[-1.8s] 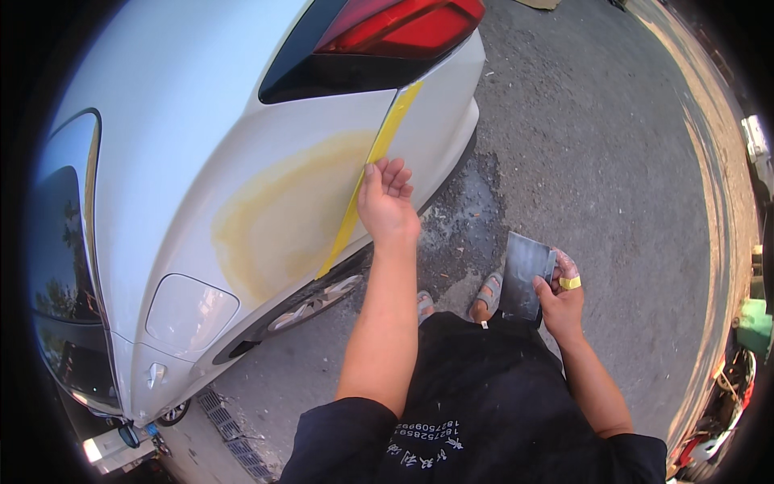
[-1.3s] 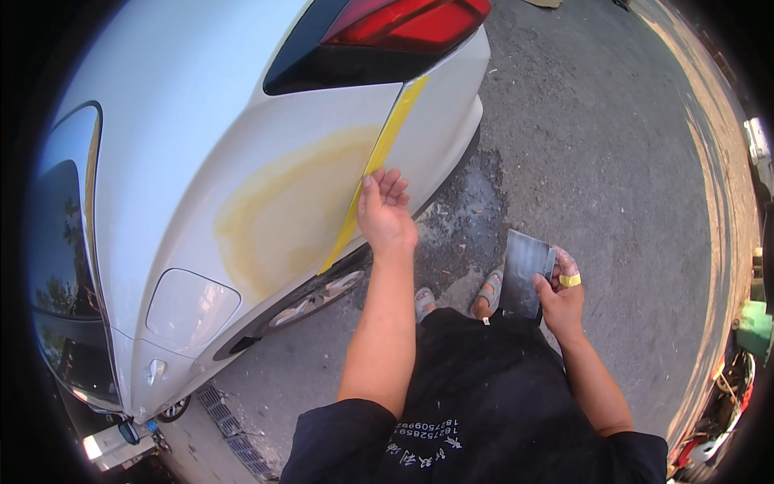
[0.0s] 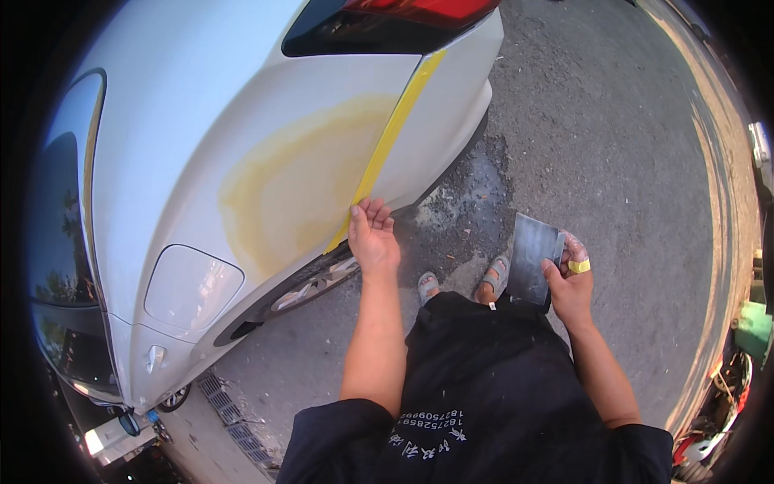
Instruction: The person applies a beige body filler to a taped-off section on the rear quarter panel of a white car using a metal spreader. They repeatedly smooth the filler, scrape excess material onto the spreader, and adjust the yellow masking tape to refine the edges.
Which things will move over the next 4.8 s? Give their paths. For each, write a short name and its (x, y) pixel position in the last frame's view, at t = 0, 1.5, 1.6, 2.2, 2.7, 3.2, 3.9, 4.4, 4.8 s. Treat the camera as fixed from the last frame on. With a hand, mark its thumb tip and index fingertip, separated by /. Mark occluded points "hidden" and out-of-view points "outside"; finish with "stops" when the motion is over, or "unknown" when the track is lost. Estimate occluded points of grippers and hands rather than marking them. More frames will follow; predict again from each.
rectangular metal filler spreader: (535, 260) (523, 272) (513, 289) (525, 350) (535, 378) (521, 366) (520, 367) (524, 362) (519, 369)
left hand: (351, 208)/(366, 200) (376, 254)/(382, 253) (380, 258)/(386, 259) (373, 268)/(395, 242) (377, 275)/(398, 265) (400, 197)/(414, 182) (456, 175)/(476, 159) (407, 271)/(407, 267) (324, 289)/(327, 288)
right hand: (547, 264)/(561, 234) (535, 277)/(552, 247) (524, 296)/(544, 269) (533, 358)/(554, 345) (540, 386)/(558, 378) (527, 373)/(548, 366) (527, 376)/(547, 372) (531, 370)/(551, 363) (530, 376)/(549, 367)

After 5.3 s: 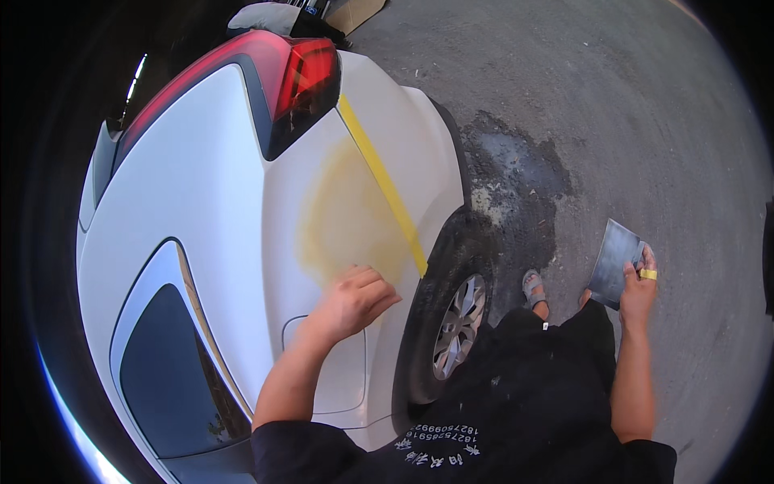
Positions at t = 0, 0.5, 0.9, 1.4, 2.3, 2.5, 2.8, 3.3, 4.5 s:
rectangular metal filler spreader: (616, 264) (623, 313) (630, 333) (628, 329) (618, 333) (619, 335) (619, 338) (620, 338) (623, 329)
left hand: (388, 291)/(390, 289) (367, 290)/(370, 288) (345, 303)/(343, 309) (330, 276)/(324, 248) (352, 198)/(322, 156) (359, 184)/(333, 142) (369, 183)/(351, 139) (397, 239)/(387, 194) (401, 339)/(397, 302)
right hand: (629, 265)/(643, 246) (635, 319)/(651, 304) (642, 337)/(658, 324) (640, 333)/(655, 319) (629, 339)/(645, 327) (630, 342)/(646, 330) (629, 344)/(645, 334) (630, 344)/(646, 333) (635, 333)/(650, 321)

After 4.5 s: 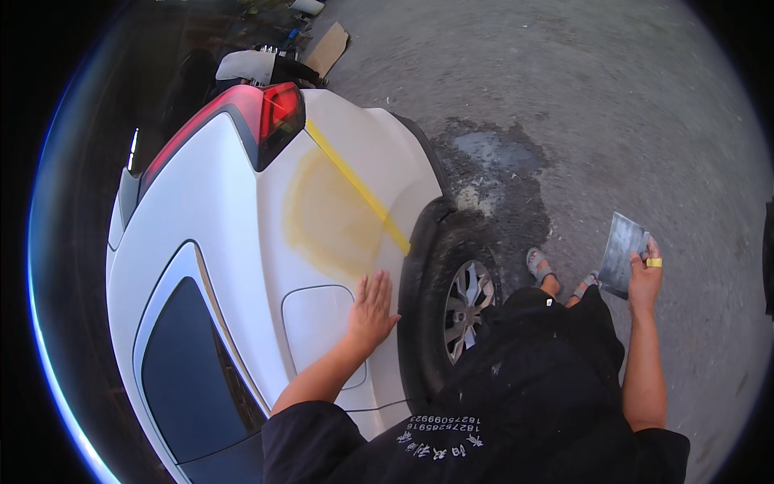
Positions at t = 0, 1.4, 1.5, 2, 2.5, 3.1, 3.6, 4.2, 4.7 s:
rectangular metal filler spreader: (622, 255) (610, 249) (611, 250) (626, 253) (620, 253) (625, 252) (633, 248) (637, 262) (628, 255)
left hand: (398, 314)/(388, 278) (332, 244)/(302, 214) (325, 228)/(294, 200) (399, 298)/(382, 261) (332, 181)/(304, 154) (401, 254)/(385, 218) (401, 280)/(381, 245) (367, 195)/(341, 166) (413, 264)/(397, 229)
right hand: (635, 254)/(646, 239) (625, 246)/(635, 229) (624, 246)/(635, 230) (639, 253)/(650, 236) (632, 253)/(644, 238) (638, 251)/(649, 236) (646, 246)/(655, 228) (649, 261)/(661, 244) (639, 255)/(652, 238)

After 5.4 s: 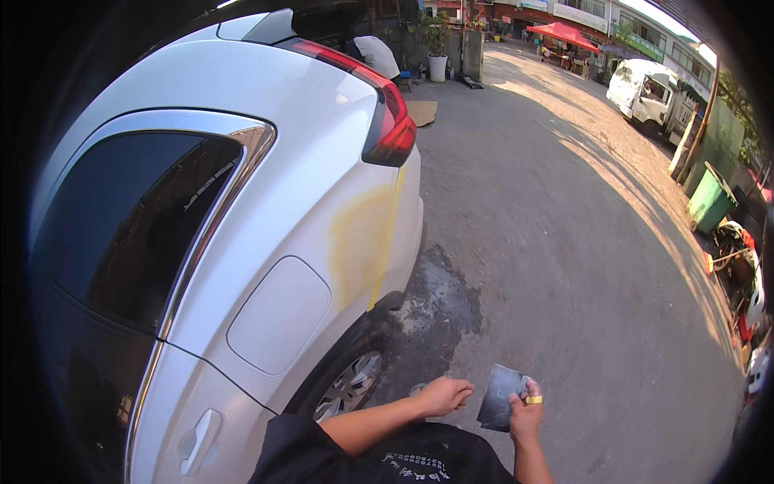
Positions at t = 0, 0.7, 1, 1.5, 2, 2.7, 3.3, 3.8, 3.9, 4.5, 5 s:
rectangular metal filler spreader: (502, 397) (462, 414) (453, 410) outside outside outside outside outside outside outside outside
rectangular metal filler spreader: hidden (486, 414) (492, 454) outside outside outside outside (542, 461) (541, 463) outside outside
left hand: (470, 394)/(469, 390) (447, 414)/(456, 413) (445, 403)/(454, 411) outside outside outside outside (525, 470)/(529, 471) (526, 471)/(531, 471) outside/(529, 477) outside
right hand: (511, 396)/(526, 380) (479, 416)/(494, 400) (507, 450)/(527, 438) outside outside outside outside outside outside outside outside

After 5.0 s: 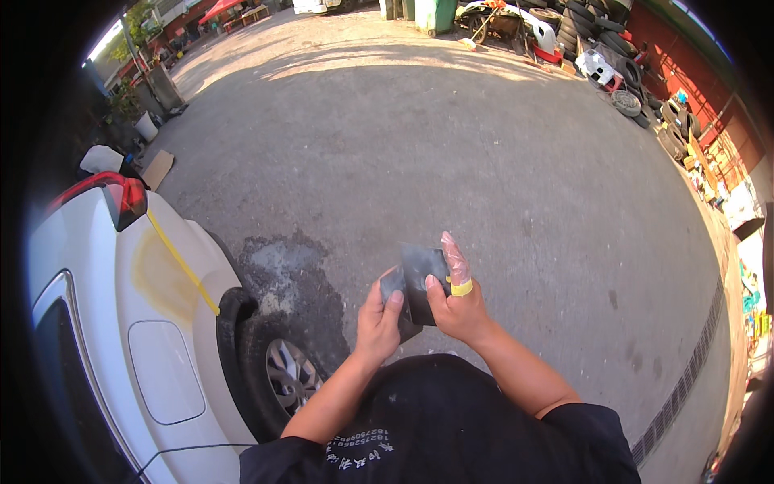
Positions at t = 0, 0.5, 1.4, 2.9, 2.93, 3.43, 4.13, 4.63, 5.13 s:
rectangular metal filler spreader: (427, 284) (425, 282) (413, 299) (399, 276) (400, 274) (412, 284) (419, 274) (408, 277) (403, 283)
rectangular metal filler spreader: (398, 306) (399, 307) (389, 316) (403, 326) (402, 326) (387, 284) (393, 303) (392, 314) (386, 321)
left hand: (399, 293)/(400, 272) (400, 297)/(403, 277) (392, 314)/(403, 276) (407, 297)/(409, 277) (407, 296)/(410, 276) (403, 286)/(400, 258) (400, 305)/(407, 270) (395, 318)/(411, 283) (390, 321)/(407, 297)
right hand: (433, 281)/(444, 240) (433, 279)/(442, 239) (422, 299)/(429, 261) (422, 276)/(414, 243) (422, 275)/(414, 241) (422, 284)/(425, 250) (433, 272)/(429, 237) (426, 289)/(423, 261) (420, 294)/(420, 269)

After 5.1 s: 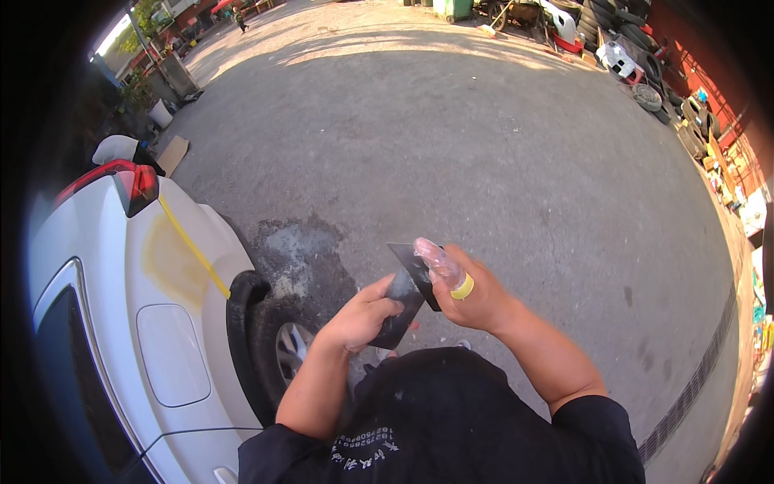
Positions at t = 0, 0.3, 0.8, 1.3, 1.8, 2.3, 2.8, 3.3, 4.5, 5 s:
rectangular metal filler spreader: (415, 271) (415, 275) (404, 275) (406, 275) (445, 253) (452, 287) (459, 300) (479, 271) (436, 259) (433, 265)
rectangular metal filler spreader: (397, 310) (393, 311) (392, 319) (392, 322) (372, 290) (370, 273) (383, 281) (388, 273) (419, 317) (417, 324)
left hand: (400, 310)/(419, 285) (398, 310)/(417, 287) (394, 311)/(412, 287) (393, 314)/(409, 288) (363, 279)/(370, 267) (361, 268)/(360, 255) (378, 274)/(380, 259) (383, 272)/(379, 256) (414, 296)/(409, 272) (413, 295)/(409, 270)
right hand: (432, 283)/(433, 257) (430, 285)/(431, 259) (424, 285)/(425, 264) (426, 275)/(423, 244) (454, 249)/(467, 208) (453, 289)/(464, 249) (458, 288)/(465, 236) (476, 256)/(493, 210) (444, 255)/(459, 218) (440, 261)/(455, 221)

